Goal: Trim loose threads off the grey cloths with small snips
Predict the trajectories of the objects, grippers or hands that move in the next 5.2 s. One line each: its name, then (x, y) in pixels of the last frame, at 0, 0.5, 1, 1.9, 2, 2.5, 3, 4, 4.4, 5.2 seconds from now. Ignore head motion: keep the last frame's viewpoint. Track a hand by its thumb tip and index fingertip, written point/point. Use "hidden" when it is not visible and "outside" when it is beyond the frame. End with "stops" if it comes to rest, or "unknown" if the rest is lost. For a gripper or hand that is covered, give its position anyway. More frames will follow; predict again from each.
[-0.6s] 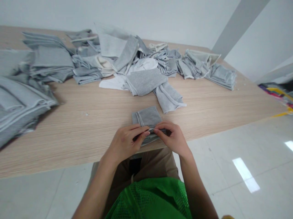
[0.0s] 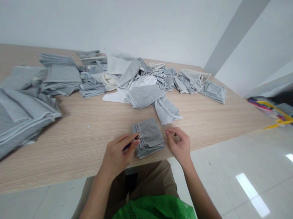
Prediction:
purple thread snips: (132, 142) (131, 143) (130, 143) (130, 143) (130, 143) (130, 143) (123, 156) (100, 164) (98, 160) (98, 160)
left hand: (137, 142)/(139, 136) (136, 142)/(138, 136) (136, 142)/(138, 136) (135, 143)/(137, 136) (135, 143)/(137, 136) (135, 142)/(138, 135) (125, 155)/(128, 147) (101, 165)/(106, 155) (101, 160)/(105, 151) (106, 158)/(106, 149)
right hand: (167, 133)/(164, 132) (160, 128)/(158, 126) (164, 127)/(161, 127) (164, 127)/(159, 127) (164, 126)/(160, 127) (163, 124)/(163, 126) (140, 110)/(142, 112) (73, 119)/(59, 122) (130, 132)/(122, 135) (177, 149)/(172, 146)

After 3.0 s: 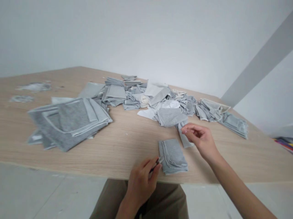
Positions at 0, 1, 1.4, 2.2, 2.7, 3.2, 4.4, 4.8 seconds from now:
purple thread snips: (156, 165) (138, 167) (137, 163) (135, 163) (136, 162) (151, 159) (162, 166) (162, 166)
left hand: (158, 164)/(159, 158) (140, 168)/(143, 160) (140, 164)/(141, 157) (142, 163)/(141, 155) (143, 163)/(141, 154) (158, 159)/(157, 152) (167, 167)/(167, 160) (168, 167)/(167, 161)
right hand: (181, 130)/(180, 131) (128, 126)/(119, 126) (172, 145)/(165, 146) (203, 172)/(197, 168) (192, 161)/(188, 156) (183, 155)/(180, 151) (174, 156)/(171, 158) (176, 152)/(175, 154)

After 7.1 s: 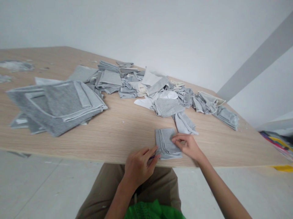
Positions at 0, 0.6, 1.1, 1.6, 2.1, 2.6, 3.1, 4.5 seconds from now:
purple thread snips: (152, 158) (155, 156) (156, 157) (156, 157) (146, 150) (145, 151) (153, 156) (152, 161)
left hand: (157, 157)/(158, 148) (157, 158)/(158, 150) (158, 161)/(158, 152) (157, 161)/(158, 152) (149, 150)/(152, 143) (154, 151)/(152, 143) (157, 156)/(159, 149) (151, 162)/(158, 152)
right hand: (174, 141)/(172, 144) (152, 120)/(150, 122) (122, 118)/(116, 121) (128, 109)/(123, 108) (178, 139)/(174, 134) (184, 150)/(181, 141) (178, 155)/(175, 148) (185, 144)/(184, 145)

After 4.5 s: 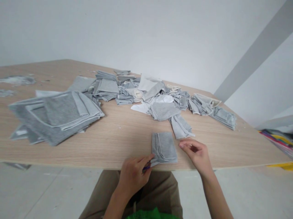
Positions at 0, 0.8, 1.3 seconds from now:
right hand: (179, 146)/(178, 147) (124, 123)/(117, 127) (141, 121)/(136, 114)

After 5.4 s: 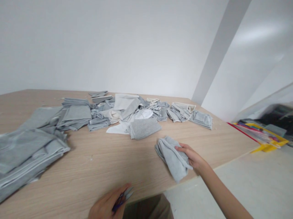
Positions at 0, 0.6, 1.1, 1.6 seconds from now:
light grey hemmed cloth: (173, 158) (168, 162) stops
right hand: (175, 150)/(172, 147) (170, 154)/(167, 151) (174, 156)/(170, 150) (173, 162)/(167, 152)

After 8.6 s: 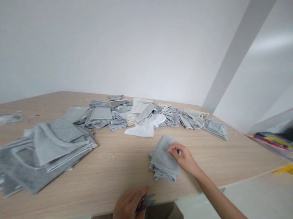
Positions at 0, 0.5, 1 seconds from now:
left hand: (141, 200)/(149, 190) (141, 206)/(150, 194) (148, 205)/(149, 200)
right hand: (169, 151)/(169, 155) (122, 144)/(123, 144) (104, 144)/(103, 141)

